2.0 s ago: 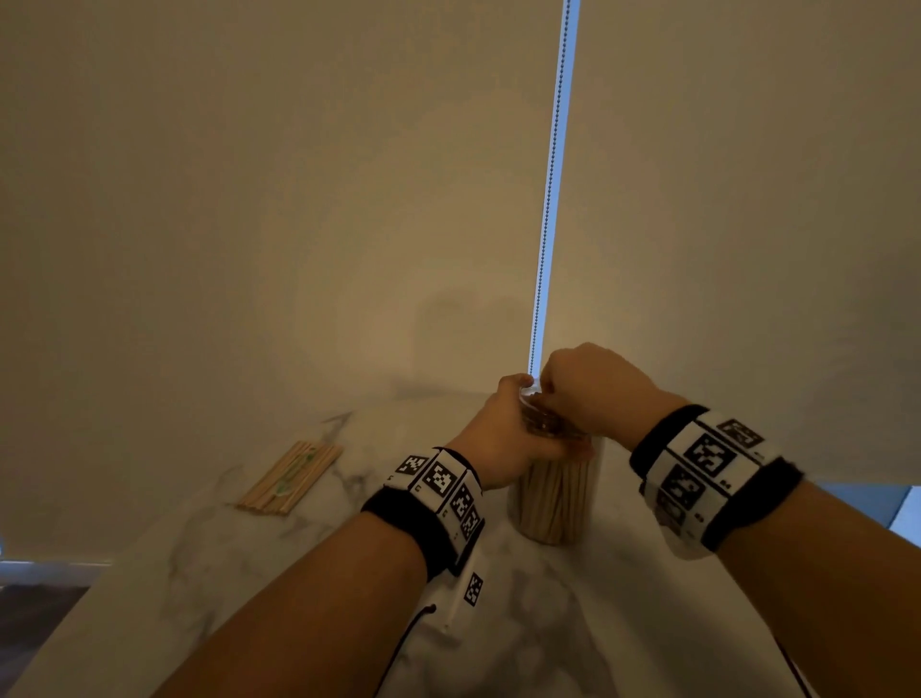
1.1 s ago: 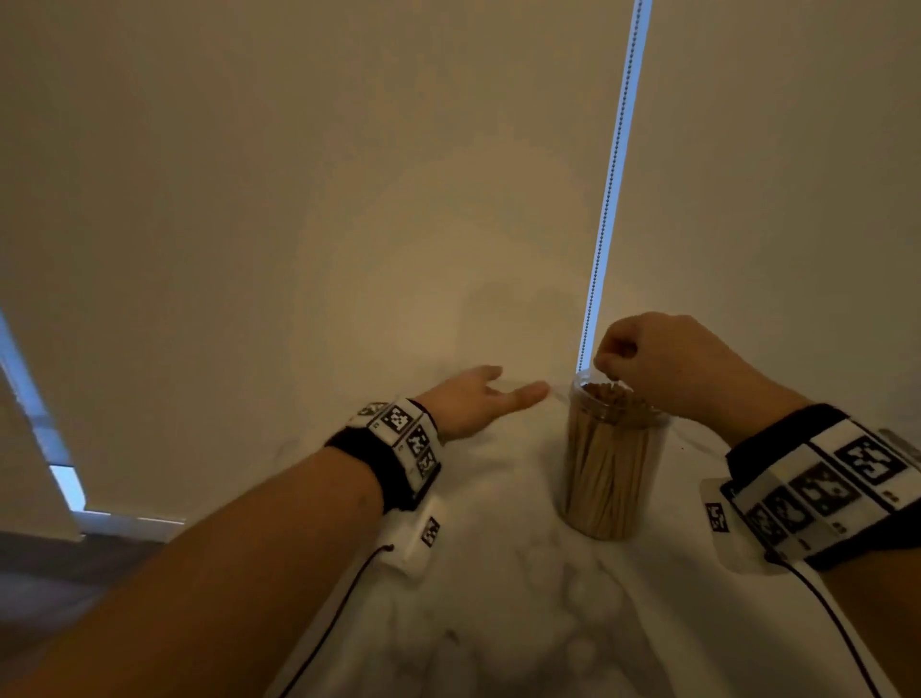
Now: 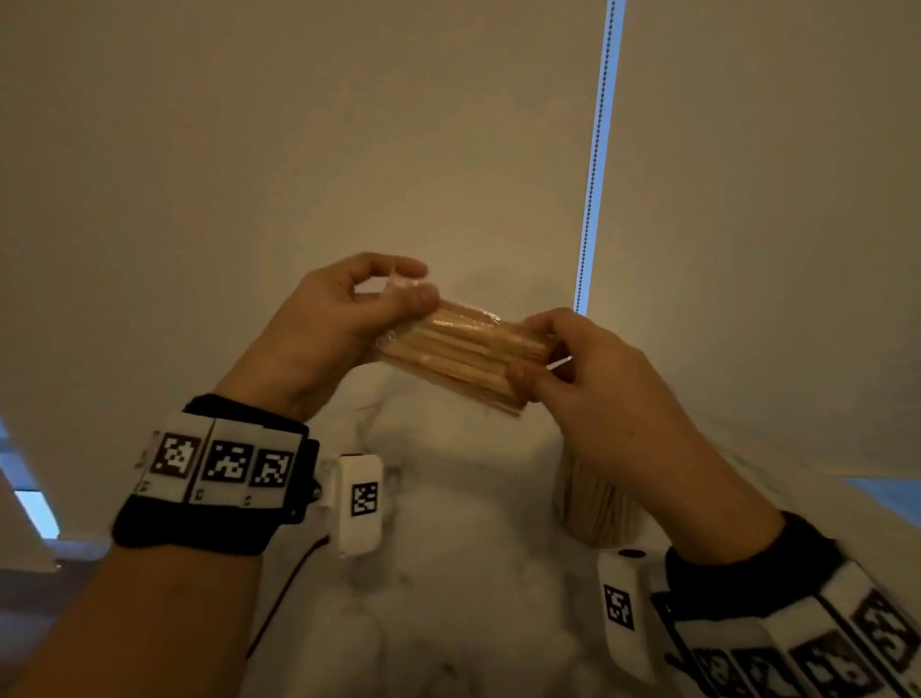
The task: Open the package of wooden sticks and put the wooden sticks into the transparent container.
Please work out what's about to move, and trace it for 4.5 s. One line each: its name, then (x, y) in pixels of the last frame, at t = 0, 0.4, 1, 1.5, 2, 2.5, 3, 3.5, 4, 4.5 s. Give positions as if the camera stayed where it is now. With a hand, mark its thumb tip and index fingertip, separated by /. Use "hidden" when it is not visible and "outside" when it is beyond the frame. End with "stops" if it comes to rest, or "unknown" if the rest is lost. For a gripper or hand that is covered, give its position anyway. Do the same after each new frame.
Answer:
bundle of wooden sticks: (463, 353) (464, 339) (428, 352) (411, 336) (467, 401) (476, 412) (475, 404) (497, 397) (540, 337) (585, 303)
clear plastic wrapper: (460, 350) (463, 339) (423, 353) (405, 343) (424, 332) (408, 304) (384, 316) (360, 307) (391, 388) (499, 505)
left hand: (433, 293)/(434, 279) (483, 301)/(493, 289) (450, 315)/(461, 317) (409, 299)/(419, 296) (441, 312)/(442, 296) (422, 278)/(434, 264) (397, 308)/(378, 276) (375, 285)/(349, 269) (374, 345)/(386, 349) (505, 418)/(475, 434)
right hand: (515, 360)/(509, 331) (507, 346)/(504, 355) (453, 391)/(463, 354) (466, 380)/(472, 396) (517, 407)/(471, 417) (525, 402)/(473, 438) (509, 401)/(477, 421) (508, 401)/(500, 442) (560, 350)/(552, 394) (605, 311)/(602, 363)

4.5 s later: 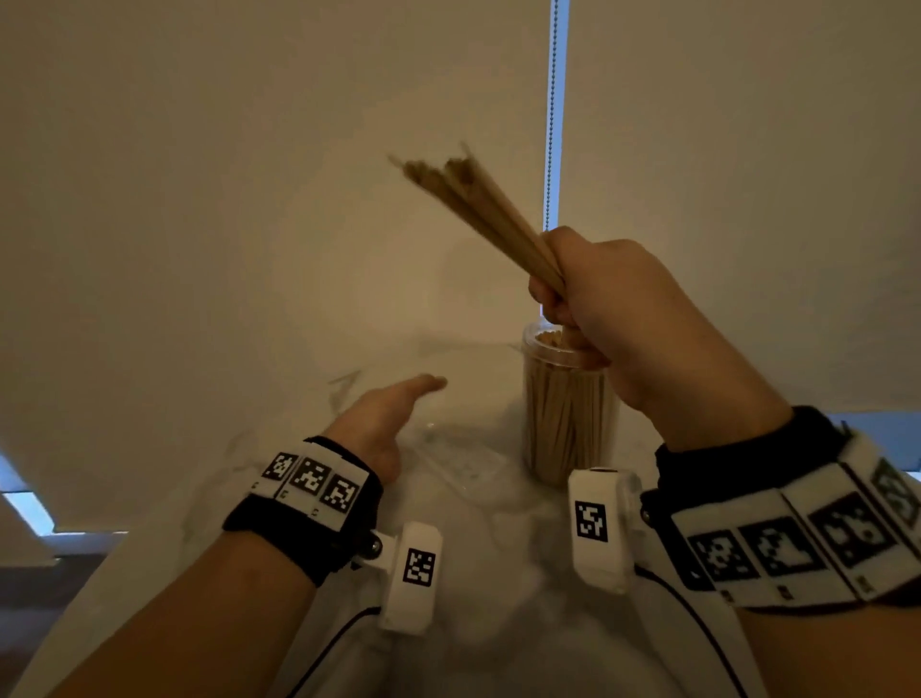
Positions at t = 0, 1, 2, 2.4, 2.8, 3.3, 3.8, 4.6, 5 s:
bundle of wooden sticks: (511, 237) (512, 351) (478, 297) (529, 284) (563, 276) (670, 265) (570, 298) (570, 309) (557, 337)
left hand: (466, 373)/(442, 392) (515, 299)/(523, 353) (450, 246)/(461, 313) (487, 249)/(503, 307) (513, 264)/(546, 305) (579, 334)/(506, 298) (620, 369)/(566, 335) (607, 371)/(593, 343) (612, 373)/(563, 327)
right hand: (545, 251)/(541, 302) (531, 278)/(559, 339) (479, 258)/(523, 303) (552, 207)/(569, 237) (583, 205)/(577, 257) (703, 209)/(699, 256) (540, 283)/(563, 298) (536, 305)/(578, 309) (546, 324)/(563, 298)

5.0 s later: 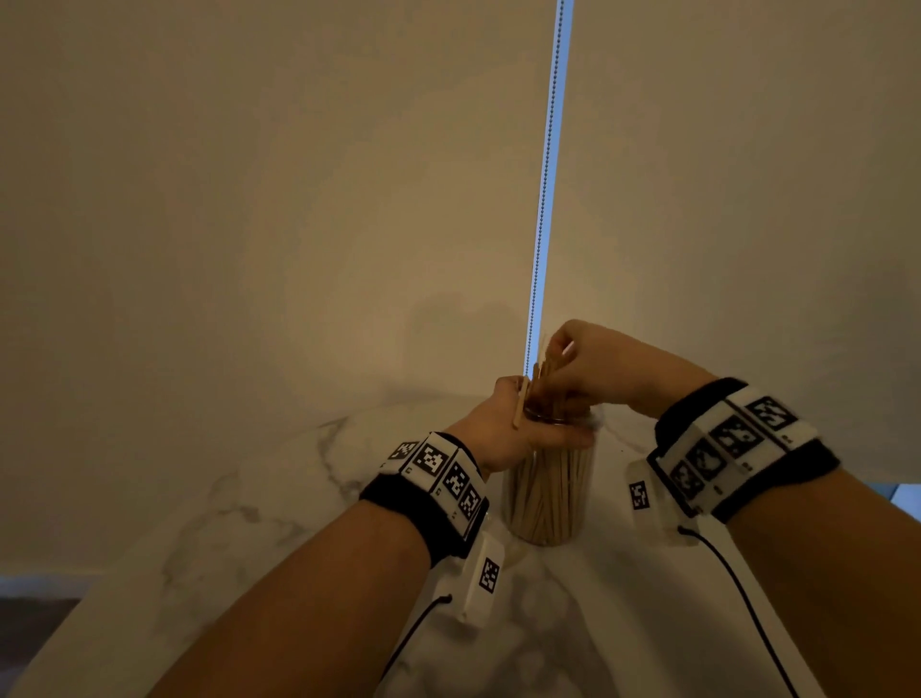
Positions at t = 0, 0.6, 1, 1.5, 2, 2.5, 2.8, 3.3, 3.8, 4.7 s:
bundle of wooden sticks: (544, 403) (546, 411) (551, 403) (554, 405) (545, 407) (549, 413) (548, 439) (551, 453) (551, 455) hidden
left hand: (592, 441)/(548, 392) (553, 429)/(545, 411) (590, 441)/(538, 389) (588, 443)/(530, 384) (593, 438)/(545, 398) (591, 443)/(544, 392) (594, 445)/(544, 398) (585, 445)/(529, 384) (579, 443)/(544, 405) (546, 458)/(485, 423)
right hand: (535, 391)/(550, 369) (531, 425)/(499, 391) (533, 341)/(532, 337) (559, 359)/(559, 372) (514, 353)/(512, 339) (517, 350)/(521, 372) (536, 387)/(536, 389) (543, 393)/(538, 403) (525, 403)/(524, 403) (569, 376)/(566, 391)

